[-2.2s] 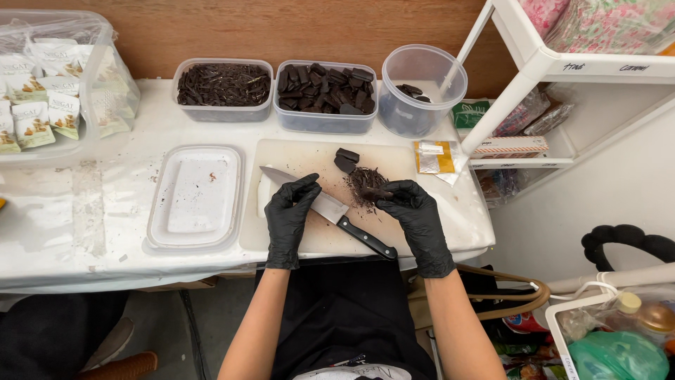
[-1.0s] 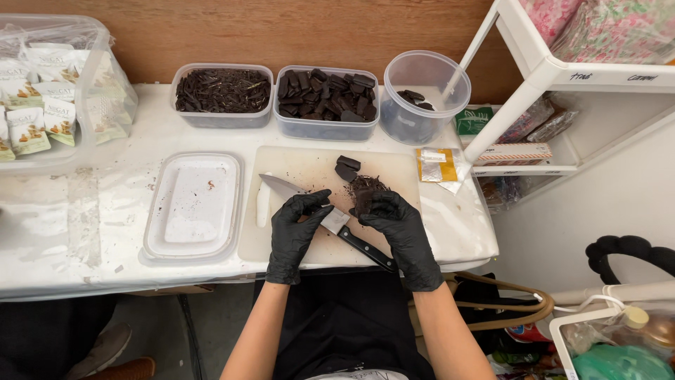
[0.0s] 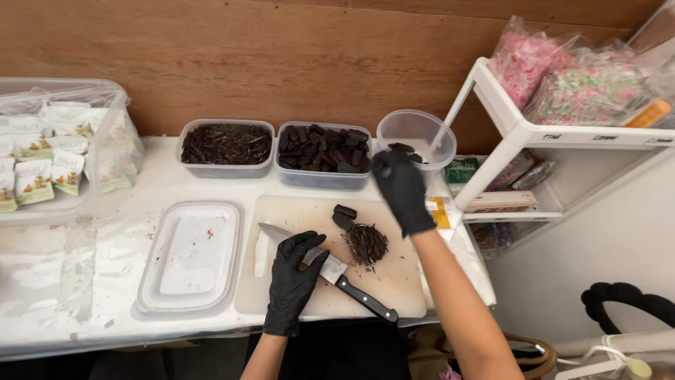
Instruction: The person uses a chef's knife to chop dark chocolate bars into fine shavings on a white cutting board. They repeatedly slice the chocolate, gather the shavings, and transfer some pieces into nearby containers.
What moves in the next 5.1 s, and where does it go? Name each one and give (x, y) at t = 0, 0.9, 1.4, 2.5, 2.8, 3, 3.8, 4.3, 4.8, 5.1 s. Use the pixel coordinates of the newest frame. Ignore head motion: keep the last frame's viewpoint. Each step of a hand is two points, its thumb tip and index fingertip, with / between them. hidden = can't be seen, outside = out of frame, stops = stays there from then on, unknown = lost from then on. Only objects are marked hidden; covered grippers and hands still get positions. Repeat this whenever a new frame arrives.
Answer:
chef's knife with black handle: (330, 268) (330, 268) (325, 265) (340, 287) (357, 280) (359, 273) (356, 273) (351, 278) (350, 276) (344, 270)
dark chocolate piece: (342, 221) (311, 251) (282, 276) (289, 271) (297, 274) (309, 275) (329, 268) stops
left hand: (324, 254)/(321, 235) (308, 255)/(300, 236) (287, 266)/(281, 258) (300, 278)/(288, 253) (312, 280)/(299, 256) (321, 282)/(310, 255) (337, 261)/(315, 243) (340, 269)/(327, 254) (337, 274)/(327, 254) (338, 276)/(329, 260)
right hand: (373, 165)/(372, 164) (305, 260)/(309, 243) (333, 281)/(351, 256) (353, 309)/(353, 293) (367, 301)/(369, 284) (367, 293)/(370, 278) (364, 294)/(367, 277) (362, 304)/(368, 280) (359, 293)/(367, 275) (348, 288)/(358, 272)

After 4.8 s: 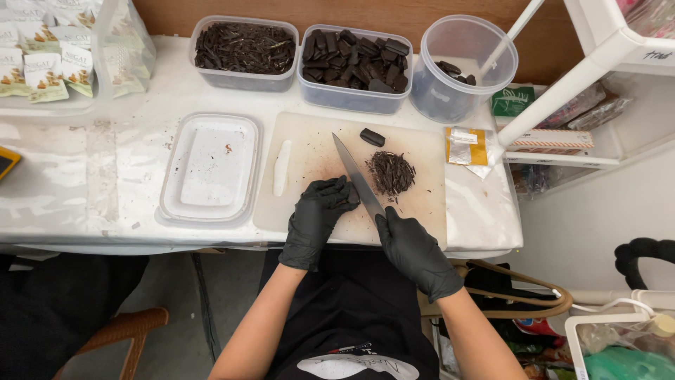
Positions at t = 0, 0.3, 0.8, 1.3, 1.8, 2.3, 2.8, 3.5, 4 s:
chef's knife with black handle: (371, 205) (366, 199) (364, 196) (392, 206) (385, 204) (375, 205) (365, 197) (373, 204) (373, 208)
left hand: (358, 201)/(349, 180) (359, 204)/(351, 187) (366, 202)/(355, 192) (356, 216)/(340, 169) (351, 200)/(353, 174) (358, 199)/(355, 180) (358, 198)/(355, 185) (364, 202)/(339, 182) (360, 205)/(348, 175)
right hand: (380, 223)/(389, 206) (369, 216)/(380, 202) (366, 213)/(373, 203) (398, 224)/(405, 214) (390, 221)/(398, 209) (379, 223)/(389, 214) (366, 216)/(376, 205) (383, 222)/(389, 207) (380, 227)/(389, 216)

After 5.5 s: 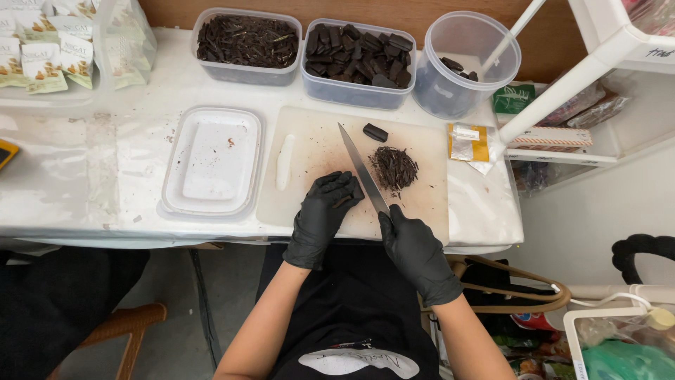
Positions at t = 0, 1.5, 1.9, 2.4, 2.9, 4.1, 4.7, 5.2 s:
chef's knife with black handle: (377, 198) (371, 189) (365, 183) (377, 186) (365, 193) (360, 198) (363, 194) (382, 182)
dark chocolate piece: (355, 189) (357, 187) (358, 188) (352, 196) (348, 193) (347, 189) (338, 187) (334, 178)
left hand: (366, 196)/(357, 179) (370, 196)/(362, 181) (370, 192)/(362, 180) (358, 208)/(357, 190) (358, 202)/(342, 177) (351, 195)/(345, 182) (343, 188)/(334, 176) (338, 181)/(324, 168)
right hand: (382, 219)/(392, 209) (381, 209)/(384, 195) (373, 205)/(376, 204) (384, 207)/(390, 199) (373, 211)/(379, 199) (363, 218)/(374, 204) (372, 212)/(378, 202) (385, 200)/(396, 191)

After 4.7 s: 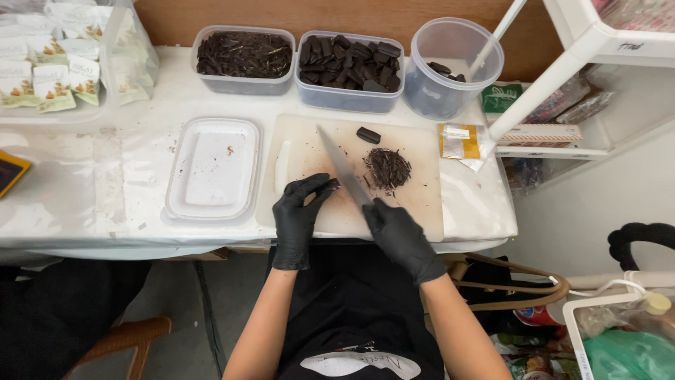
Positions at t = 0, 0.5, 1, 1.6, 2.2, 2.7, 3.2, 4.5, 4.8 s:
chef's knife with black handle: (359, 195) (377, 183) (353, 190) (358, 195) (358, 195) (358, 195) (358, 195) (352, 202) (369, 192)
dark chocolate piece: (331, 186) (327, 177) (339, 173) (424, 123) hidden hidden hidden hidden hidden
dark chocolate piece: (368, 135) (368, 135) (368, 135) (368, 135) (368, 135) (361, 134) (338, 158) (310, 204) (311, 207)
left hand: (336, 187)/(327, 175) (331, 180)/(316, 168) (339, 177)/(326, 164) (370, 174)/(366, 154) (363, 163)/(353, 149) (349, 167)/(345, 156) (346, 165)/(336, 153) (317, 217)/(302, 185) (319, 217)/(297, 181)
right hand: (367, 211)/(372, 202) (378, 199)/(389, 190) (354, 205)/(370, 191) (430, 122)/(437, 111) (412, 63)/(419, 55) (354, 132)/(367, 130) (339, 165)/(336, 139) (361, 220)/(361, 204) (377, 208)/(380, 197)

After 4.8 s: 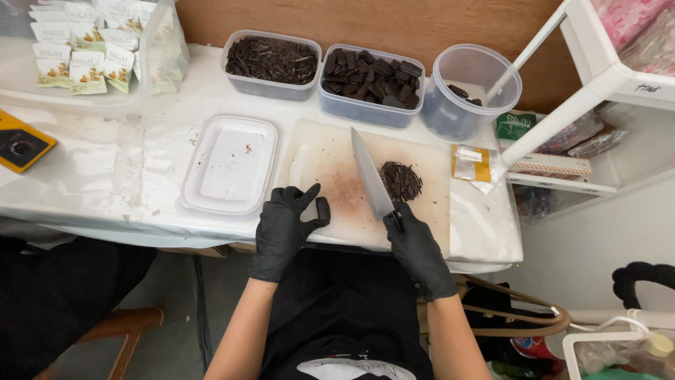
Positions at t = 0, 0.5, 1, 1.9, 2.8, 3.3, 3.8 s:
chef's knife with black handle: (381, 202) (389, 210) (385, 212) (377, 211) (368, 192) (382, 201) (405, 197)
dark chocolate piece: (323, 210) (340, 201) (344, 194) (357, 192) (357, 188) (353, 189) (352, 191)
left hand: (329, 221)/(311, 184) (349, 205)/(335, 182) (346, 209)/(339, 178) (363, 205)/(351, 177) (362, 200)/(353, 183) (356, 203)/(354, 175) (359, 195)/(353, 183)
right hand: (388, 218)/(391, 207) (391, 223)/(392, 219) (393, 228)/(396, 223) (382, 232)/(388, 223) (367, 208)/(379, 196) (383, 213)/(394, 210) (408, 210)/(415, 204)

